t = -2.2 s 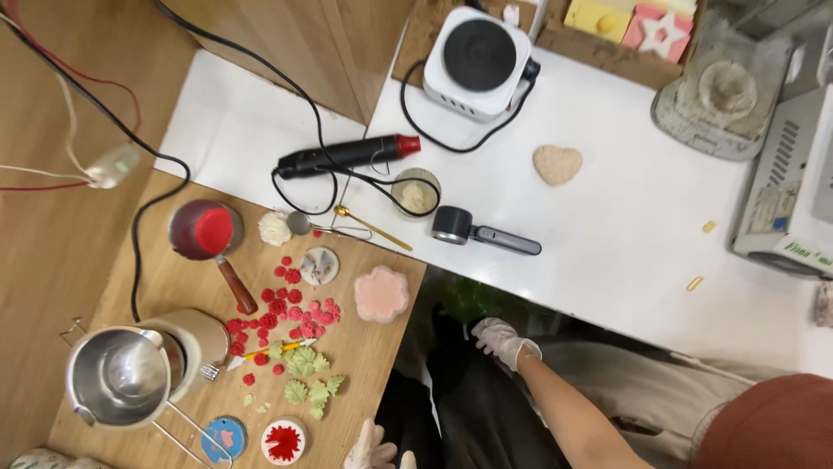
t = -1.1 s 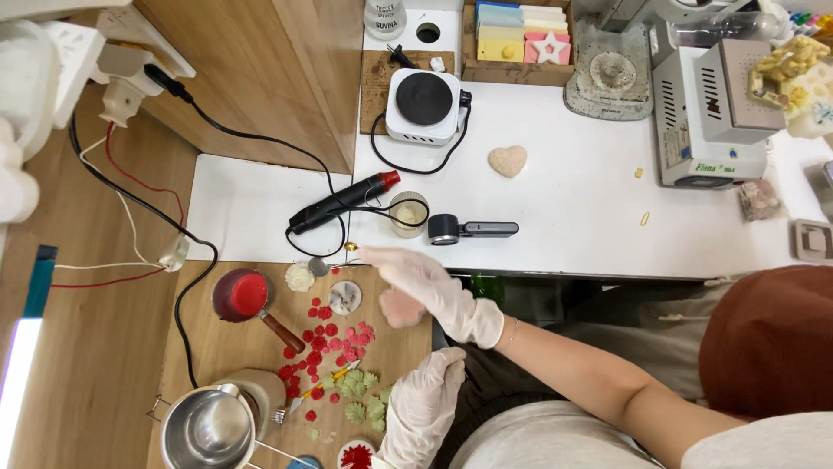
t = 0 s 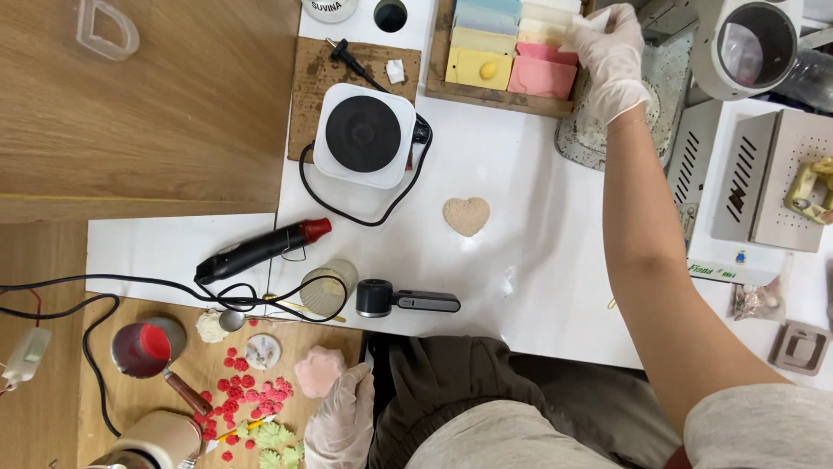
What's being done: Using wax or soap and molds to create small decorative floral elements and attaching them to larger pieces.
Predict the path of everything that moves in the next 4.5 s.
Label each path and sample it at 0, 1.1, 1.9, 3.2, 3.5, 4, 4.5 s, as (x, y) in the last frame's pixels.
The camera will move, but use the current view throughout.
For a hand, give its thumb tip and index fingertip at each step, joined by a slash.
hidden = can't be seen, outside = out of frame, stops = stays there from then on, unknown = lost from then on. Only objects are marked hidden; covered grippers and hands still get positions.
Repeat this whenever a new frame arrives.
white wax star: (586, 27) (565, 20) stops
pink rectangular wax tablet: (541, 77) (560, 60) (390, 454) outside outside outside (571, 83)
left hand: (368, 381)/(362, 369) (396, 372)/(391, 360) outside outside outside outside (290, 417)/(305, 397)
right hand: (568, 26)/(588, 23) (565, 71)/(578, 58) outside outside outside outside (582, 83)/(597, 75)

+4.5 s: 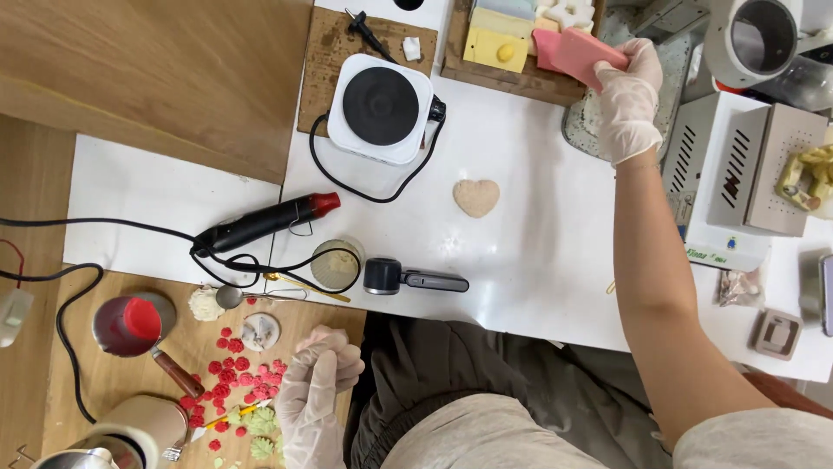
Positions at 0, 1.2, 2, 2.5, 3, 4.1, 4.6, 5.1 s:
white wax star: (570, 12) hidden (546, 8) (589, 10) (565, 24) stops
pink rectangular wax tablet: (588, 57) (548, 92) stops
left hand: (326, 356)/(337, 341) (345, 317)/(350, 309) (354, 324)/(359, 315) (356, 316)/(361, 306) (361, 314)/(365, 306) (384, 335)/(387, 323) (374, 364)/(374, 352) (376, 342)/(379, 331)
right hand: (598, 58)/(612, 50) (514, 60)/(526, 51) (556, 38)/outside (589, 33)/(618, 8) (561, 66)/(557, 59) (514, 67)/(522, 55) unknown

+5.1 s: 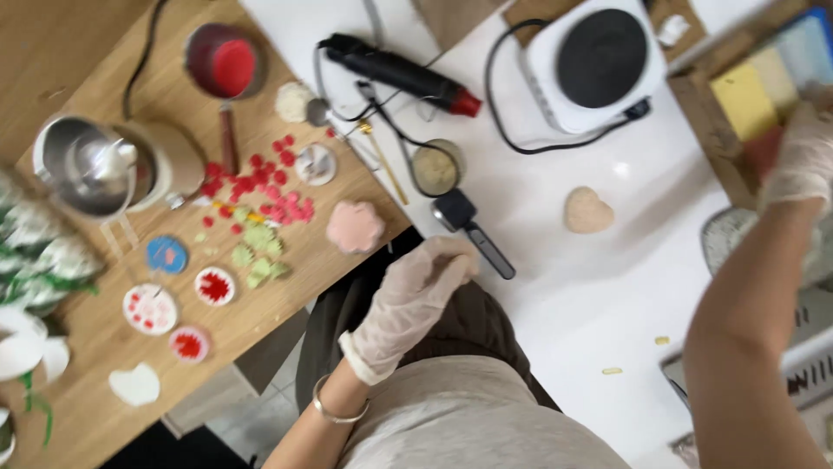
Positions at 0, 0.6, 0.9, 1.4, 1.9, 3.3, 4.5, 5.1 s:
pink rectangular wax tablet: (764, 151) (793, 159) outside (746, 190) (358, 357) (450, 235) (792, 160) (792, 160)
left hand: (465, 264)/(472, 255) (491, 247)/(498, 238) (486, 247)/(493, 235) (508, 269)/(515, 250) (320, 398)/(277, 300) (253, 379)/(244, 370) (342, 295)/(341, 271) (343, 292)/(340, 267)
right hand: (807, 119)/(808, 107) (796, 176)/(823, 157) outside (739, 186)/(696, 194) (372, 304)/(333, 405) (478, 250)/(489, 236) outside outside

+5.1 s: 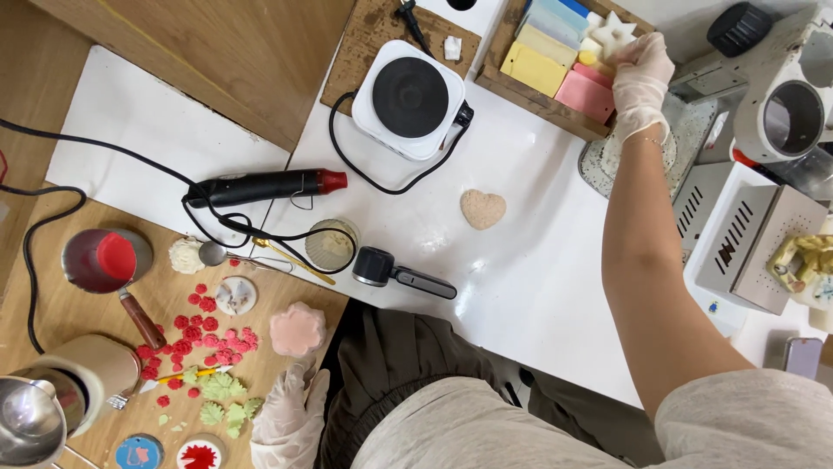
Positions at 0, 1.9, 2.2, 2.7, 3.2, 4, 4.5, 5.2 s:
cream rectangular wax tablet: hidden (323, 275) outside outside outside outside outside outside
left hand: (324, 379)/(310, 358) outside outside outside outside outside outside outside
right hand: (633, 48)/(639, 43) (305, 260)/(299, 252) outside outside outside outside outside outside

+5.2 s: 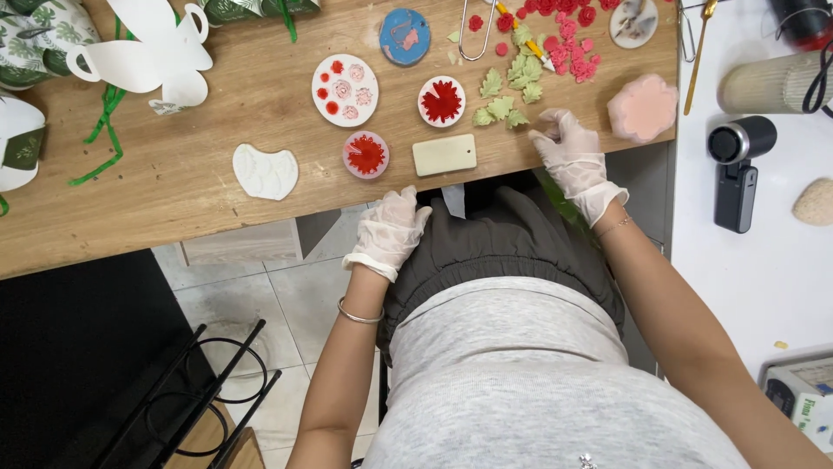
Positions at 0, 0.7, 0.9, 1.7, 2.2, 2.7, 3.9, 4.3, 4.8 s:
green wax leaf: (483, 116) (476, 136) (474, 137) (426, 146) (419, 146) (415, 136) (422, 144) (427, 140) (418, 142)
green wax leaf: (501, 108) (501, 108) (501, 108) (501, 108) (501, 108) (481, 117) (446, 142) (449, 137) (435, 139)
left hand: (427, 211)/(408, 195) (419, 219)/(400, 202) (417, 223)/(398, 206) (422, 179)/(397, 149) (415, 157)/(409, 135) (408, 138)/(408, 138) (415, 154)/(413, 146) (424, 155)/(416, 142) (427, 153)/(424, 135)
right hand: (531, 134)/(542, 120) (480, 136)/(482, 126) (466, 143)/(469, 128) (437, 144)/(409, 121) (488, 117)/(491, 102) (473, 122)/(475, 107) (451, 153)/(431, 138) (449, 147)/(442, 133) (453, 140)/(453, 124)

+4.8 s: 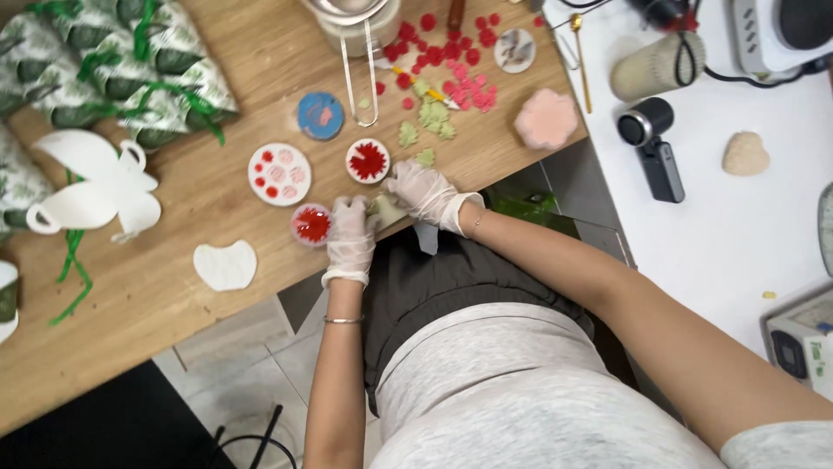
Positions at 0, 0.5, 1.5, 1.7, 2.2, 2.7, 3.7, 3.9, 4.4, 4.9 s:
cream rectangular wax tablet: (388, 211) (401, 216) (430, 228) (458, 209) (525, 211) outside outside outside outside outside
left hand: (376, 219)/(367, 204) (426, 172)/(430, 157) (438, 236)/(424, 208) (450, 222)/(443, 193) (532, 231)/(515, 214) (806, 182)/(813, 149) (715, 177)/(723, 162) (716, 173)/(721, 158) (722, 178)/(723, 162) (726, 179)/(730, 160)
right hand: (398, 198)/(393, 185) (443, 159)/(448, 143) outside outside (720, 194)/(710, 176) outside outside outside outside outside

